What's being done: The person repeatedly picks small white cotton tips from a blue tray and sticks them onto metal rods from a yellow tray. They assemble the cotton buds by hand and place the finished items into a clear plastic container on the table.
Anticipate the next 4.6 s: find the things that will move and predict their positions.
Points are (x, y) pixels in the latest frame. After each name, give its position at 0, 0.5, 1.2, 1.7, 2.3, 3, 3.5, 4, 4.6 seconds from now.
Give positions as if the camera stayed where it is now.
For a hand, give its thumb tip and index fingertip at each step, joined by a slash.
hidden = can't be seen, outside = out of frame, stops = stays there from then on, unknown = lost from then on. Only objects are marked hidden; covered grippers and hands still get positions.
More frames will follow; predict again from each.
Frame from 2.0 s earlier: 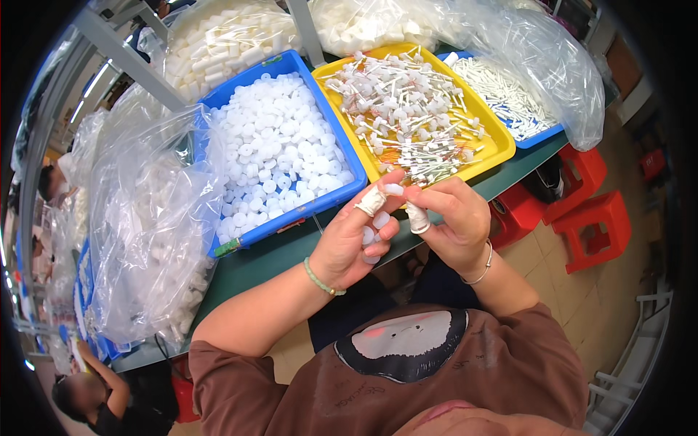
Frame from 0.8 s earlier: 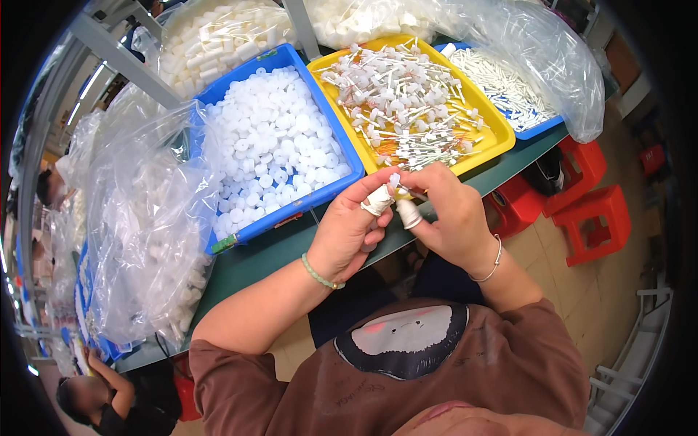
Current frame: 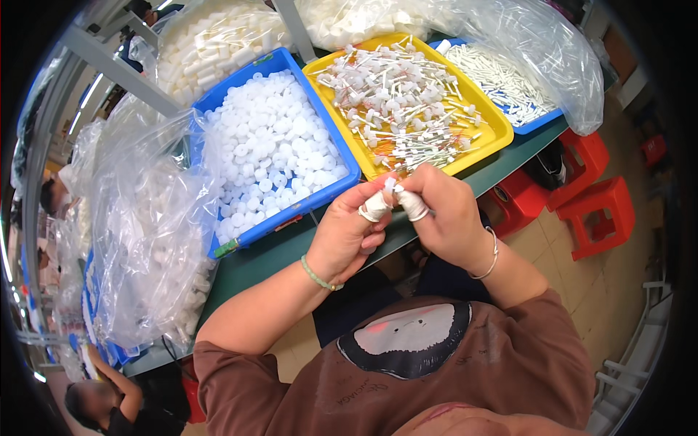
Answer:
thin white stem with wires: hidden hidden hidden hidden hidden (417, 178) (411, 191) (424, 193) (403, 193)
left hand: (387, 199)/(397, 179) (378, 192)/(386, 173) (380, 190)/(387, 174) (384, 195)/(387, 178) (384, 188)/(399, 177) (381, 190)/(400, 171) (379, 188)/(397, 172) (379, 184)/(398, 175) (385, 191)/(398, 176)
right hand: (406, 197)/(404, 187) (494, 103)/(491, 91) (463, 166)/(458, 155) (436, 202)/(426, 187) (424, 151)/(422, 137) (430, 184)/(426, 174) (418, 197)/(416, 185) (409, 191)/(417, 182) (413, 199)/(412, 178)

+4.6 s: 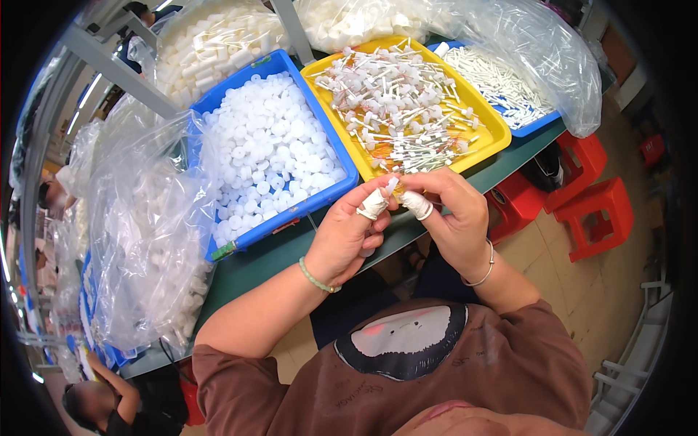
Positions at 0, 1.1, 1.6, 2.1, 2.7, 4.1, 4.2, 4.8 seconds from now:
left hand: (383, 195)/(396, 179) (386, 197)/(394, 180) (384, 199)/(391, 191) (385, 200)/(389, 192) (380, 197)/(384, 187) (384, 201)/(387, 185) (385, 201)/(390, 184) (380, 204)/(398, 185)
right hand: (411, 203)/(410, 181) (412, 200)/(409, 192) (410, 205)/(407, 202) (406, 212)/(408, 206) (500, 103)/(497, 99) (426, 201)/(421, 189) (422, 205)/(419, 199) (433, 144)/(423, 129)

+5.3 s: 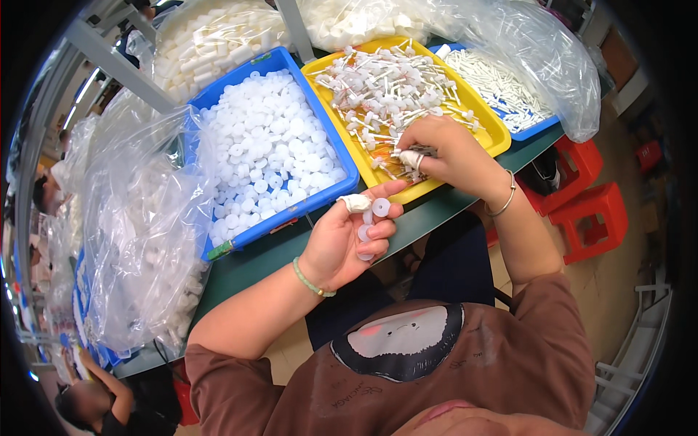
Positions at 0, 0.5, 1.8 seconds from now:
translucent round plastic cap: (381, 207) (377, 203) (387, 188)
left hand: (370, 198)/(399, 186) (363, 189)/(391, 177) (374, 195)/(384, 177)
right hand: (415, 156)/(408, 145) (406, 130)/(394, 119) (428, 221)/(433, 215)

